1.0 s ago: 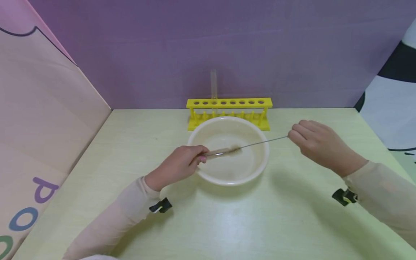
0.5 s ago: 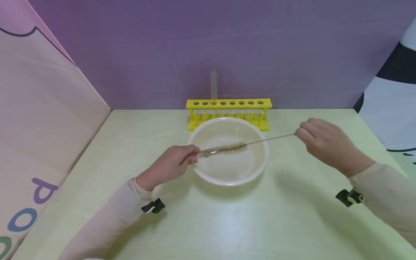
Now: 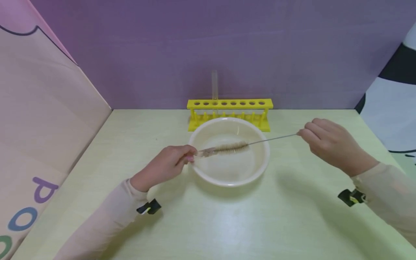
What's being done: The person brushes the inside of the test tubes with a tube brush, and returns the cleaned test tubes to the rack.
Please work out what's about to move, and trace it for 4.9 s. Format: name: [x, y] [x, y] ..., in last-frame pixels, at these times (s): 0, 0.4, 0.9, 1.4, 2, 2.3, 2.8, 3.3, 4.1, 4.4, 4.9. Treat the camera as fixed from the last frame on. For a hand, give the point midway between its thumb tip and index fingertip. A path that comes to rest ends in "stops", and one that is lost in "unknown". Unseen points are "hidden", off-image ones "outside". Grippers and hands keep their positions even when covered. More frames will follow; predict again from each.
clear glass test tube: [180, 156] [178, 154] [171, 152] [168, 150] [173, 150] [176, 149] [180, 148] [183, 144] [189, 138] [191, 137] [194, 137]
wire-handled tube brush: [255, 143] [257, 143] [265, 143] [263, 144] [264, 141] [265, 140] [267, 139] [270, 135] [279, 128] stops
left hand: [196, 157] [194, 156] [186, 152] [183, 149] [187, 151] [191, 150] [195, 149] [199, 145] [202, 139] [204, 139] [208, 138]
right hand: [306, 134] [309, 134] [315, 137] [314, 139] [317, 137] [318, 136] [322, 136] [327, 133] [336, 125] stops

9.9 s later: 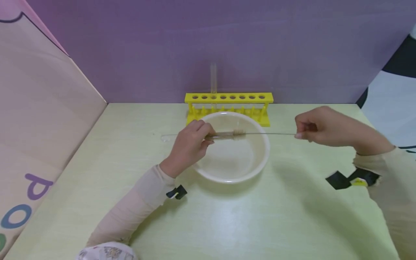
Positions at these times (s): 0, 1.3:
right hand: [300, 139] [290, 135]

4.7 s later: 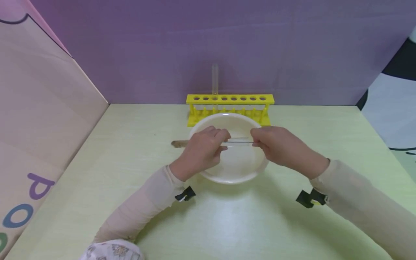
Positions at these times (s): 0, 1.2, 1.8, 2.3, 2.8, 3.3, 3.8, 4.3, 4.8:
clear glass test tube: [209, 143] [208, 146] [212, 149] [213, 150] [212, 150] [211, 151] [212, 152] [213, 149] [213, 147]
wire-handled tube brush: [215, 143] [218, 145] [221, 148] [225, 147] [226, 147] [225, 149] [222, 150] [225, 147] [228, 145]
left hand: [227, 144] [231, 147] [231, 148] [229, 149] [229, 150] [231, 151] [233, 152] [233, 149] [233, 148]
right hand: [256, 146] [262, 143] [267, 146] [271, 143] [272, 146] [271, 146] [268, 146] [271, 141] [275, 141]

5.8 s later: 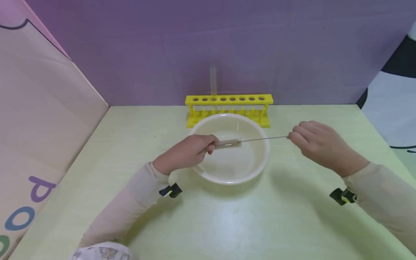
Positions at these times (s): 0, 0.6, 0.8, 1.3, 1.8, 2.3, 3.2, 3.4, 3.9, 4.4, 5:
clear glass test tube: [198, 147] [194, 149] [192, 149] [190, 150] [187, 149] [184, 149] [176, 151] [175, 151] [173, 150] [172, 147] [167, 132]
wire-handled tube brush: [246, 141] [248, 142] [249, 142] [252, 142] [255, 143] [256, 143] [261, 142] [260, 143] [266, 140] [261, 145] [256, 144]
left hand: [217, 148] [212, 151] [211, 151] [207, 152] [203, 152] [200, 152] [193, 151] [192, 152] [188, 152] [188, 148] [182, 128]
right hand: [295, 138] [296, 138] [296, 139] [300, 140] [305, 142] [308, 141] [315, 142] [315, 142] [317, 140] [307, 139] [296, 137]

